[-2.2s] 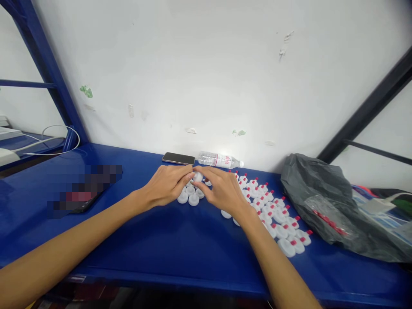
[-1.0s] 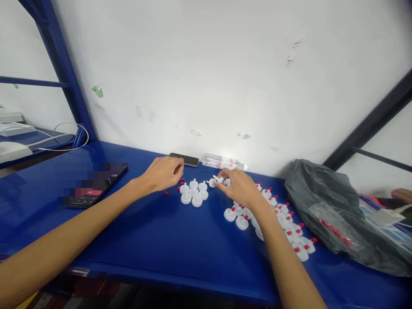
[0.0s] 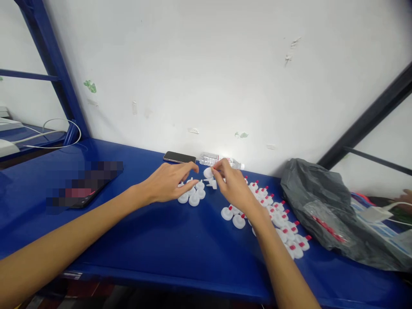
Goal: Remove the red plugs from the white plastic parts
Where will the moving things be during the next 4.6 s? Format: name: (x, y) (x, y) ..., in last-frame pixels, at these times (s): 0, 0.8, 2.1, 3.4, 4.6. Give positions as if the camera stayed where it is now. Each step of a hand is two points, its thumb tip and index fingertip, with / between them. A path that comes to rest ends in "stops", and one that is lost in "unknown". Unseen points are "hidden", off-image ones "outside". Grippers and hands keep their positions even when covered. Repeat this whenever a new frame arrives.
small red plug: (212, 169) (199, 174) hidden hidden hidden
small red plug: hidden hidden hidden (202, 176) (193, 170)
left hand: (197, 182)/(196, 173) (200, 174)/(195, 175) (171, 176)/(174, 181) (198, 182)/(200, 168) (198, 173)/(197, 170)
right hand: (215, 170)/(214, 171) (198, 181)/(196, 163) (212, 186)/(216, 189) (203, 175)/(203, 176) (198, 180)/(195, 171)

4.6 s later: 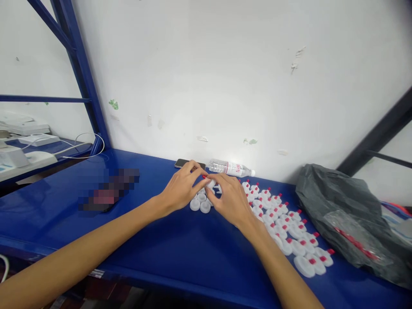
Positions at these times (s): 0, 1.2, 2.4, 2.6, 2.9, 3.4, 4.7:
white plastic cap with nozzle: (211, 185) (229, 182) (220, 210) stops
white plastic cap with nozzle: (239, 221) (239, 221) (231, 191) (217, 192) (211, 191) (212, 182) (249, 168)
small red plug: (242, 215) (242, 215) hidden hidden hidden (205, 176) hidden
left hand: (208, 180)/(208, 177) (189, 179)/(187, 186) (203, 182)/(201, 184) (214, 194)/(210, 190) (213, 193)/(209, 191) (212, 178)/(205, 182) (194, 163)/(183, 175)
right hand: (209, 186)/(205, 177) (226, 180)/(226, 182) (231, 182)/(234, 189) (216, 187)/(219, 191) (208, 190)/(210, 191) (206, 190)/(206, 176) (243, 172)/(247, 163)

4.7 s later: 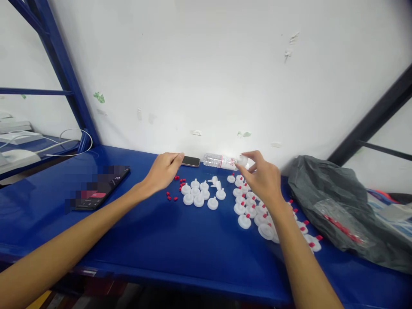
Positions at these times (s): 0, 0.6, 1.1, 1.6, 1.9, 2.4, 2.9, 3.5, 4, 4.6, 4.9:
white plastic cap with nozzle: (242, 160) (223, 172) (202, 175) (178, 183) (176, 185) hidden hidden hidden hidden hidden hidden
white plastic cap with nozzle: (245, 221) (245, 221) (245, 221) (245, 221) (245, 221) (241, 219) (203, 191) (198, 173) (205, 180) (206, 169) (230, 158)
small red plug: (248, 215) (248, 215) (248, 215) (248, 215) (248, 215) hidden hidden (192, 169) (197, 175) hidden hidden
left hand: (185, 157)/(175, 170) (181, 171)/(178, 180) (197, 173)/(199, 174) (176, 176)/(173, 181) (176, 178)/(172, 183) (186, 173)/(183, 177) (206, 199)/(198, 193) (206, 176)/(194, 170) (203, 176)/(200, 181) (202, 167)/(191, 180) (199, 159)/(186, 174)
right hand: (236, 165)/(240, 156) (220, 174)/(220, 164) (202, 180)/(203, 167) (231, 165)/(224, 159) (240, 167)/(233, 165) (240, 219)/(243, 221) (201, 188)/(203, 191) (200, 186)/(198, 169) (203, 183)/(201, 172) (208, 171)/(205, 161) (227, 163)/(223, 153)

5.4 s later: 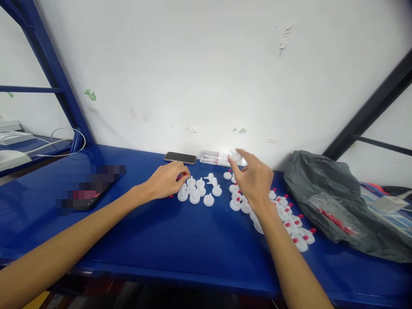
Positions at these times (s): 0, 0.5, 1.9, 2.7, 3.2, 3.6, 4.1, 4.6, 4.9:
white plastic cap with nozzle: (237, 158) (213, 168) (158, 178) (153, 186) stops
white plastic cap with nozzle: hidden hidden hidden (225, 171) (209, 173) (200, 175) (197, 163) (227, 163) (221, 168)
left hand: (188, 176)/(188, 180) (192, 168)/(195, 165) (159, 171)/(153, 176) (157, 179)/(150, 184) (181, 164)/(180, 167) (196, 176)/(191, 180) (195, 160)/(183, 176) (180, 171)/(178, 176) (183, 170)/(179, 176)
right hand: (232, 157)/(236, 150) (210, 172)/(212, 158) (224, 173)/(224, 172) (224, 170)/(221, 166) (212, 175)/(209, 168) (199, 180)/(195, 170) (202, 169)/(192, 165) (225, 164)/(222, 160) (218, 168)/(215, 167)

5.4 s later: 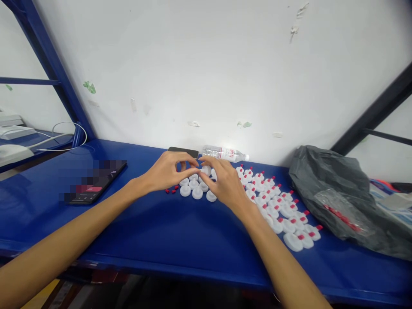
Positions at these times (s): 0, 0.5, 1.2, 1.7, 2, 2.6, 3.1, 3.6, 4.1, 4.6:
white plastic cap with nozzle: (205, 171) (188, 154) (152, 173) stops
white plastic cap with nozzle: hidden hidden (233, 185) (233, 185) (233, 185) (229, 185) (224, 166) (205, 177) (203, 173) (241, 152)
small red plug: hidden hidden hidden hidden hidden hidden (230, 164) (199, 180) hidden hidden
left hand: (199, 170)/(199, 170) (181, 149)/(184, 151) (148, 169)/(151, 171) (160, 158)/(160, 162) (165, 156)/(166, 154) (166, 143)/(167, 141) (169, 149)/(169, 135) (201, 180)/(196, 176) (197, 173)/(191, 178) (182, 147)/(170, 162)
right hand: (200, 172)/(198, 161) (214, 164)/(210, 148) (245, 167)/(243, 168) (231, 176)/(237, 181) (231, 176)/(236, 182) (227, 178)/(234, 184) (227, 165)/(227, 166) (200, 180)/(197, 162) (199, 178)/(199, 166) (235, 156)/(235, 147)

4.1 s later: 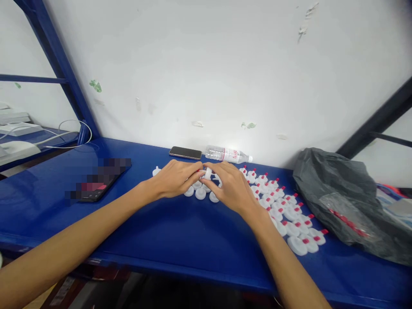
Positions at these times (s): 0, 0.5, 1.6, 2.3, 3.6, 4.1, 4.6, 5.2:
white plastic cap with nozzle: (208, 173) (247, 152) (206, 171) (163, 165) stops
white plastic cap with nozzle: hidden hidden hidden hidden (207, 176) (207, 166) (209, 172) (208, 166)
small red plug: hidden hidden hidden hidden (212, 172) (203, 160) (201, 168) hidden
left hand: (201, 173)/(195, 178) (187, 146)/(175, 161) (205, 170)/(203, 172) (157, 160)/(162, 164) (208, 181)/(210, 169) (209, 171)/(205, 163) (204, 169)/(199, 176) (208, 161)/(196, 176)
right hand: (203, 178)/(203, 166) (239, 157)/(240, 148) (201, 177)/(204, 165) (245, 163)/(240, 159) (212, 171)/(210, 172) (218, 172)/(208, 156) (207, 175)/(203, 161) (208, 170)/(204, 159)

